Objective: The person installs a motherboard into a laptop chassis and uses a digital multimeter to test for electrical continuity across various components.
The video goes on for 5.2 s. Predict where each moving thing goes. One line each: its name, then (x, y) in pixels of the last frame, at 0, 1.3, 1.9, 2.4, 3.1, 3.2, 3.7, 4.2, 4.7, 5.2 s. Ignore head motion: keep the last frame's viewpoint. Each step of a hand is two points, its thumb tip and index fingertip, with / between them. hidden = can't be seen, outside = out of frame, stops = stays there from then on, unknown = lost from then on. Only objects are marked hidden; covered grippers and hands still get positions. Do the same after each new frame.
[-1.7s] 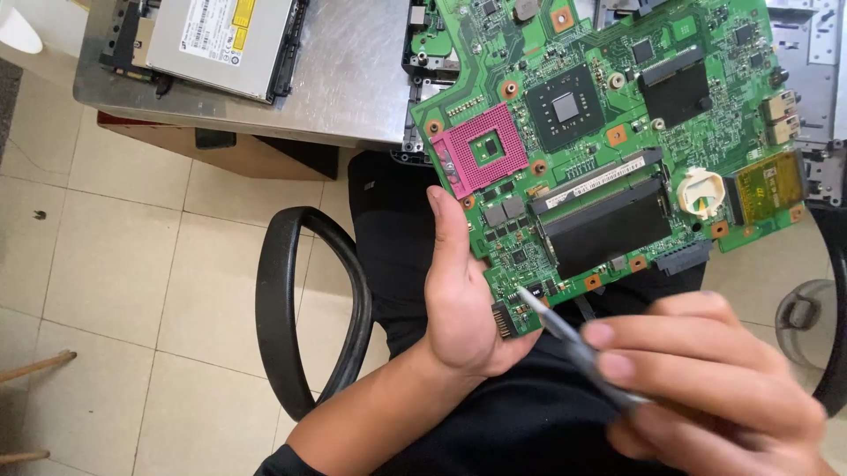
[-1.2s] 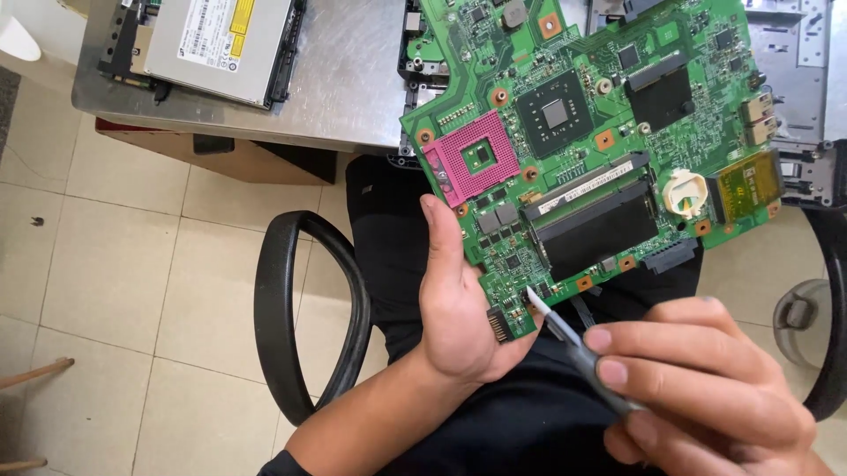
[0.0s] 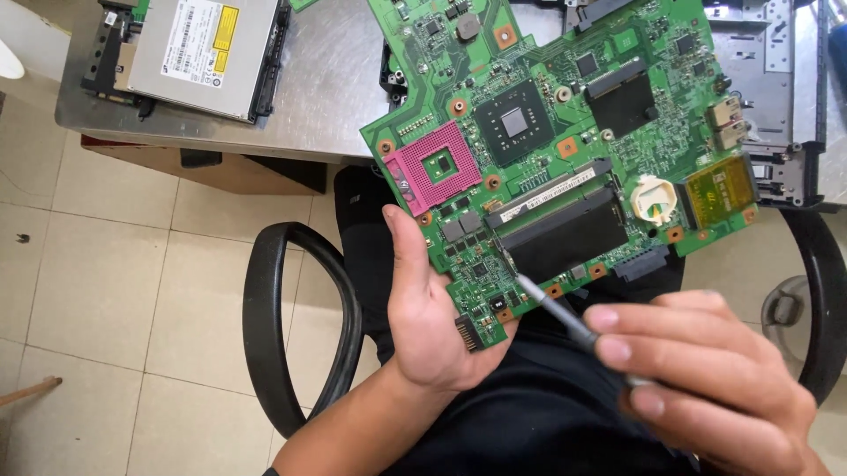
green laptop motherboard: (531, 130) (527, 132) (537, 133) (502, 103) (554, 176) (548, 173) (545, 181) (544, 171) (537, 148) (538, 146)
gray-handled craft knife: (606, 353) (608, 360) (611, 348) (581, 341) (604, 396) (596, 402) (643, 388) (662, 381) (614, 405) (667, 387)
left hand: (393, 208)/(497, 152) (392, 213)/(481, 154) (405, 214)/(484, 149) (364, 204)/(451, 123) (426, 278)/(510, 233) (423, 279)/(505, 236) (419, 284)/(485, 224) (418, 276)/(511, 221) (413, 255)/(509, 195) (411, 254)/(487, 183)
right hand: (647, 432)/(645, 397) (617, 417)/(636, 416) (615, 405)/(636, 404) (595, 394)/(606, 394) (574, 435)/(611, 406) (572, 451)/(587, 440) (607, 436)/(650, 428) (628, 417)/(663, 418) (597, 449)/(618, 422) (658, 449)/(689, 453)

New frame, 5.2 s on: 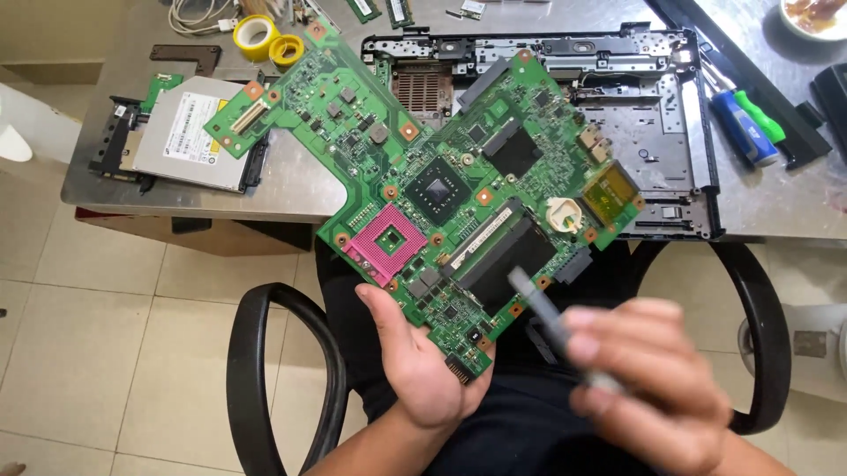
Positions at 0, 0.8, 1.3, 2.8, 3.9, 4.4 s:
green laptop motherboard: (447, 193) (457, 207) (456, 219) (448, 232) (437, 192) (439, 189)
gray-handled craft knife: (576, 353) (630, 348) (678, 315) (610, 379) (603, 375) (598, 359)
left hand: (364, 295)/(419, 229) (375, 299)/(464, 269) (380, 334)/(420, 286) (363, 352)/(469, 291) (362, 289)/(440, 247) (364, 286)/(432, 235)
right hand: (583, 409)/(601, 402) (635, 391)/(661, 381) (631, 380)/(657, 357) (605, 421)/(633, 399) stops

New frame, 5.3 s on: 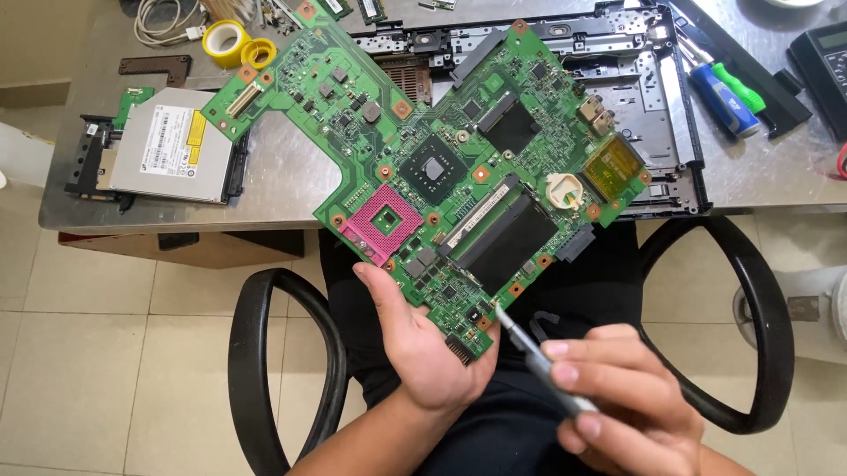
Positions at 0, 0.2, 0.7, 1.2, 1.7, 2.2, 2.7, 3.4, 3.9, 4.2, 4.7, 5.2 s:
green laptop motherboard: (443, 171) (447, 173) (451, 198) (444, 200) (453, 197) (467, 195) (510, 230) (524, 256) stops
gray-handled craft knife: (556, 379) (630, 333) (691, 263) (747, 293) (782, 296) (763, 298) (791, 268) (818, 256) (838, 247) outside (844, 233) (815, 250)
left hand: (361, 271)/(430, 210) (367, 270)/(439, 234) (361, 286)/(453, 254) (361, 282)/(448, 278) (372, 271)/(445, 247) (378, 268)/(462, 241) (405, 282)/(462, 268) (420, 286)/(418, 273) (423, 276)/(468, 276) (424, 278)/(484, 276) (428, 280)/(489, 283) (425, 281)/(475, 263)
right hand: (568, 448)/(582, 422) (680, 355)/(678, 325) (758, 274)/(735, 274) (798, 292)/(807, 298) (829, 301)/outside (815, 300)/(827, 301) (818, 271)/(838, 251) (828, 250)/outside outside outside outside outside

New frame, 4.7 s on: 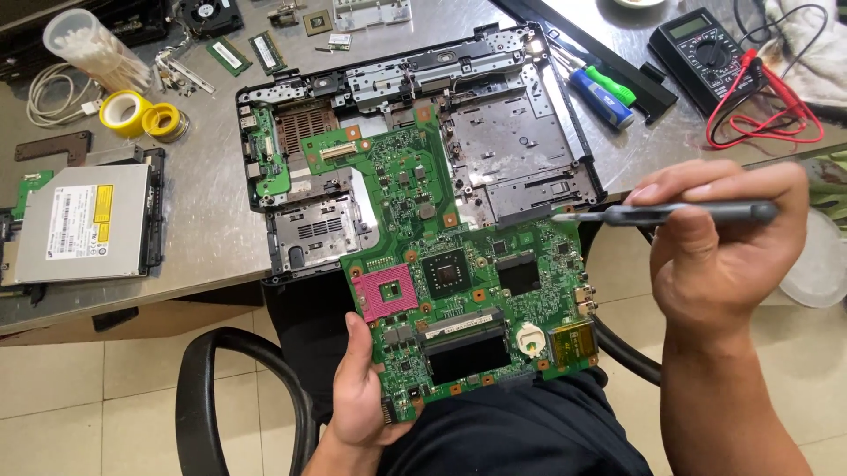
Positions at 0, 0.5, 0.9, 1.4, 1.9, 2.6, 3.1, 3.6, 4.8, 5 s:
green laptop motherboard: (455, 275) (451, 272) (459, 273) (474, 278) (480, 298) (493, 316) (457, 274) (374, 257) (434, 263) (420, 244)
gray-handled craft knife: (668, 214) (650, 233) (612, 245) (566, 260) (581, 203) (636, 156) (616, 192) (537, 279) (581, 343) (514, 377)
left hand: (356, 315)/(419, 305) (352, 317)/(404, 288) (361, 323)/(389, 292) (374, 325)/(384, 311) (380, 329)/(415, 302) (391, 326)/(433, 304) (368, 319)/(400, 290) (298, 328)/(358, 264) (450, 347)/(388, 302) (457, 320)/(376, 300)
right hand: (687, 216)/(710, 194) (669, 230)/(701, 220) (623, 247)/(660, 234) (577, 273)/(607, 247) (595, 202)/(618, 179) (685, 148)/(680, 144) (668, 181)/(659, 184) (569, 268)/(557, 261) (627, 369)/(621, 331) (535, 406)/(553, 368)

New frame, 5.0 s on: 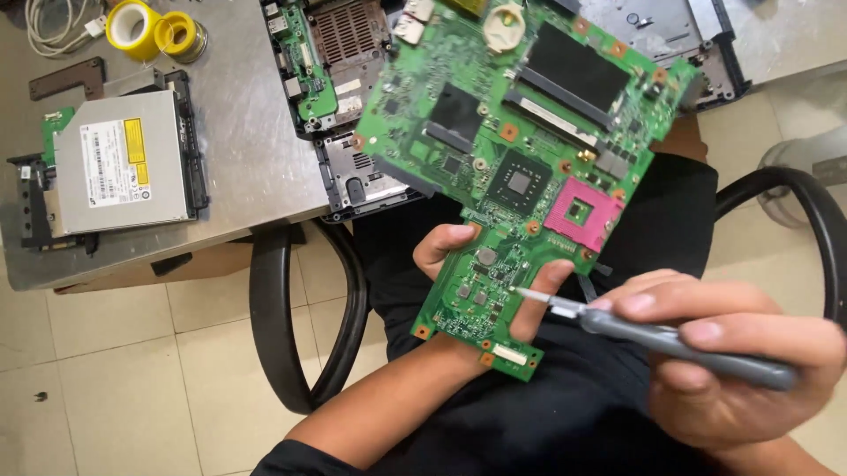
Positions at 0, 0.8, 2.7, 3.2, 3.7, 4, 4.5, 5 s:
green laptop motherboard: (521, 173) (502, 170) (508, 174) (505, 173) (508, 168) (508, 154) stops
gray-handled craft knife: (655, 338) (640, 306) (636, 328) (635, 310) (624, 324) (610, 333) (598, 373) (590, 370)
left hand: (560, 266)/(464, 238) (554, 253)/(465, 247) (561, 250)/(466, 250) (548, 260)/(469, 239) (561, 246)/(460, 242) (565, 236)/(460, 228) stops
right hand: (691, 378)/(712, 332) (674, 337)/(681, 301) (663, 366)/(684, 317) (656, 357)/(682, 307) (648, 364)/(657, 306) (626, 376)/(636, 318) (615, 425)/(630, 363) (602, 421)/(615, 358)

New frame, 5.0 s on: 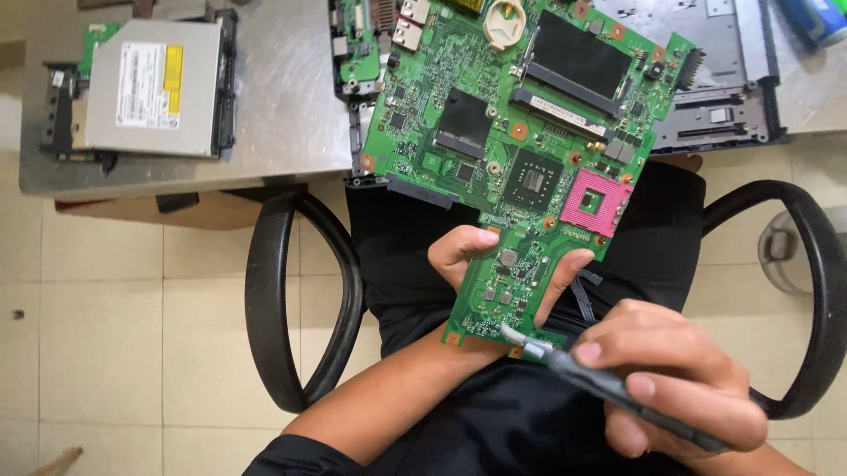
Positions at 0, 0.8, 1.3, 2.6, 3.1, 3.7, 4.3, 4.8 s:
green laptop motherboard: (535, 171) (531, 175) (535, 176) (528, 181) (552, 199) (449, 148) (426, 65) outside
gray-handled craft knife: (614, 390) (604, 390) (579, 397) (607, 343) (614, 359) outside outside outside
left hand: (581, 253)/(484, 244) (580, 259)/(483, 250) (581, 258)/(486, 248) (572, 258)/(477, 256) (515, 267)/(560, 232) (477, 239)/(375, 180) (392, 137)/(353, 75) outside
right hand: (627, 440)/(640, 379) (618, 446)/(632, 387) (590, 433)/(602, 388) (623, 383)/(653, 344) (620, 403)/(641, 353) outside outside outside

